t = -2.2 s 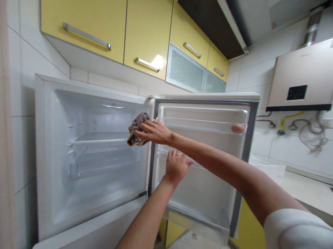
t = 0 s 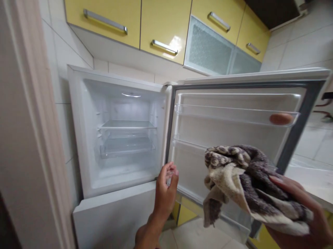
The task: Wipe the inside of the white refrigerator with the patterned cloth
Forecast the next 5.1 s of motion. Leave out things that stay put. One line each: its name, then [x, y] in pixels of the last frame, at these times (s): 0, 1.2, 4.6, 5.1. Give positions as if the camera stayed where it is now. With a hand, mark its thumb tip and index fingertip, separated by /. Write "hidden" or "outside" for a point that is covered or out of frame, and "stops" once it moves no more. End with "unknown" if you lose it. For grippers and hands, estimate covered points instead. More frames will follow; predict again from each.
patterned brown and cream cloth: [250, 187] [121, 211] hidden hidden
left hand: [176, 170]/[173, 163] [106, 215]/[119, 204] [94, 192]/[82, 190] [96, 194]/[81, 192]
right hand: [252, 200]/[278, 180] [130, 219]/[126, 204] unknown

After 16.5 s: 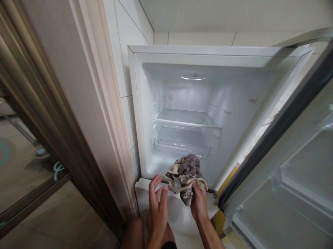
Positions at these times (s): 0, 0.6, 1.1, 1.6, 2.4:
patterned brown and cream cloth: [186, 177] [160, 163] [150, 161] [176, 168] [167, 162]
left hand: [162, 187]/[158, 177] [168, 168]/[154, 159] [144, 162]/[139, 157] [174, 174]/[165, 154] unknown
right hand: [192, 179]/[190, 179] [163, 192]/[167, 170] [181, 183]/[186, 163] [176, 182]/[184, 163] [168, 173]/[176, 153]

